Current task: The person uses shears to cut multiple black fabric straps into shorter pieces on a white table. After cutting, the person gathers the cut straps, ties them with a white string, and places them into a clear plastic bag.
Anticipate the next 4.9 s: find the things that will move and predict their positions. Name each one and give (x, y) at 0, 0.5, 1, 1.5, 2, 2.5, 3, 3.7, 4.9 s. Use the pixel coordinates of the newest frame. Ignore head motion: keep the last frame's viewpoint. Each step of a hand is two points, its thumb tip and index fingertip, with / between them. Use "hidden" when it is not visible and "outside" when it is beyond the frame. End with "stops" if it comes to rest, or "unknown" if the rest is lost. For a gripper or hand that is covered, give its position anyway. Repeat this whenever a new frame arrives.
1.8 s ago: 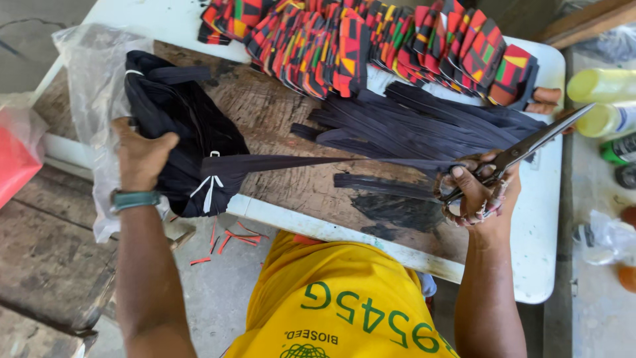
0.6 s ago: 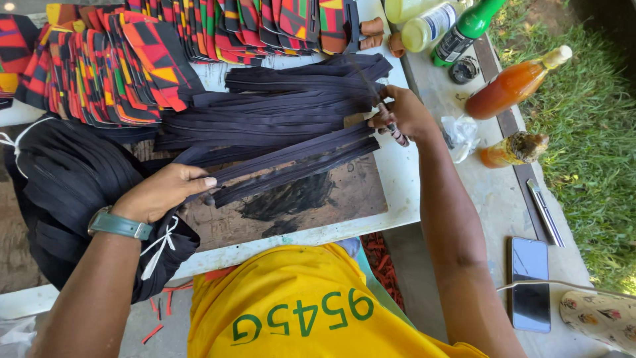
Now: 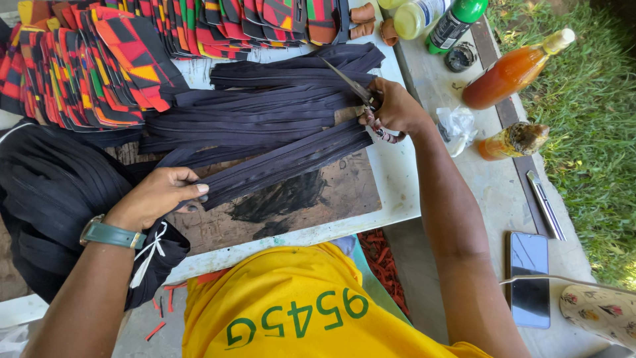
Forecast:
large shears with wrapped handles: (370, 102) (376, 102) (377, 95) (254, 210) (225, 213) (224, 214) (262, 152) (365, 93) (456, 161)
black strap bundle tied with white string: (75, 209) (83, 215) (83, 215) (83, 215) (83, 215) (83, 215) (83, 215) (76, 213) (100, 201)
single black zipper strap: (283, 159) (288, 157) (285, 156) (224, 184) (218, 198) (211, 198) (199, 200) (260, 133) (260, 139)
left hand: (206, 189)/(204, 193) (198, 197)/(193, 190) (188, 204)/(184, 197) (131, 224)/(136, 219) (134, 244)/(100, 214) (121, 258)/(37, 179) (109, 247)/(90, 209) (115, 221)/(106, 198) (128, 217)/(118, 198)
right hand: (368, 119)/(364, 100) (369, 125)/(370, 107) (370, 118)/(372, 99) (243, 262)/(238, 251) (187, 275)/(192, 228) (183, 275)/(193, 263) (254, 169)/(236, 149) (363, 117)/(368, 84) (468, 180)/(474, 161)

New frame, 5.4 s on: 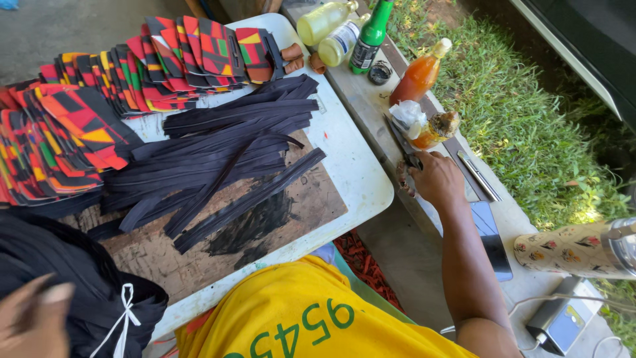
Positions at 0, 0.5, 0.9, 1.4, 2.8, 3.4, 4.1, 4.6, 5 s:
large shears with wrapped handles: (407, 154) (425, 162) stops
black strap bundle tied with white string: (65, 288) (65, 288) (65, 288) (65, 288) (65, 288) (76, 287) (85, 276) (199, 198) (233, 220)
left hand: (55, 294)/(35, 290) outside outside outside outside outside/(80, 352) outside outside outside
right hand: (409, 170)/(416, 149) (358, 213)/(338, 185) (361, 209)/(336, 194) (361, 203)/(344, 190) (313, 236)/(306, 211) (170, 342)/(133, 312) (96, 341)/(73, 273) (183, 217)/(168, 196) (218, 237)/(186, 196)

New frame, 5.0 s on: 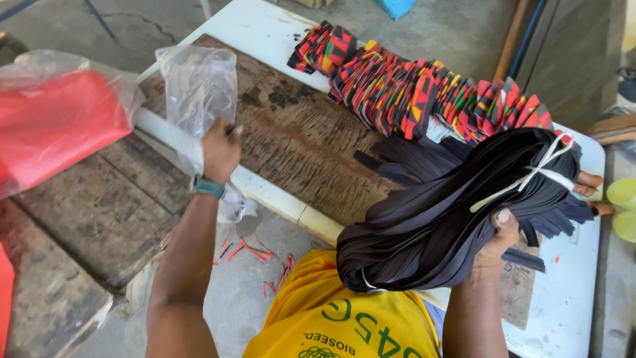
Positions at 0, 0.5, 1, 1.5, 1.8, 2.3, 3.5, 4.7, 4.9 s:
black strap bundle tied with white string: (457, 214) (506, 233) (490, 236) (514, 258) (515, 254) (443, 218) (423, 209) (399, 250) (403, 204)
clear plastic bag: (204, 114) (192, 101) (365, 54) (303, 111) (282, 100) (351, 137) (351, 124) (390, 170) (400, 141)
left hand: (243, 126)/(231, 127) (207, 144)/(211, 128) (334, 97)/(343, 83) (297, 76)/(302, 68) (339, 130)/(328, 111) (392, 94)/(407, 74) (448, 123)/(469, 114) (387, 233)/(387, 185) (402, 197)/(401, 176)
right hand: (499, 209)/(493, 171) (581, 241)/(576, 199) (550, 238)/(545, 193) (571, 264)/(571, 220) (569, 262)/(571, 216) (488, 222)/(479, 189) (440, 201)/(454, 159) (465, 270)/(460, 213) (409, 286)/(457, 215)

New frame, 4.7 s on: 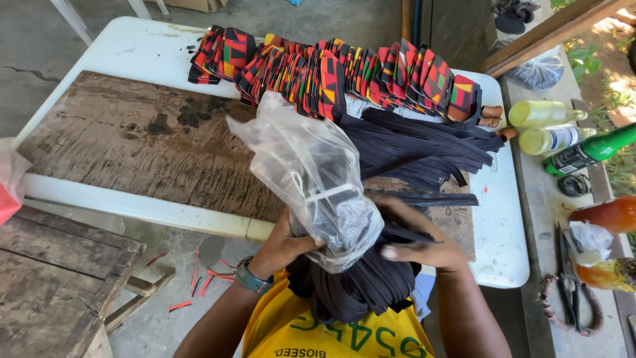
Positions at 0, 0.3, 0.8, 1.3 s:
black strap bundle tied with white string: (348, 249) (337, 206) (330, 187) (353, 205)
clear plastic bag: (308, 179) (308, 150) (299, 145) (339, 148)
left hand: (319, 239)/(309, 194) (322, 201)/(319, 181) (329, 248)/(330, 196) (323, 240)/(337, 185)
right hand: (389, 251)/(378, 200) (349, 282)/(374, 202) (344, 244)/(377, 180) (402, 175)/(405, 157)

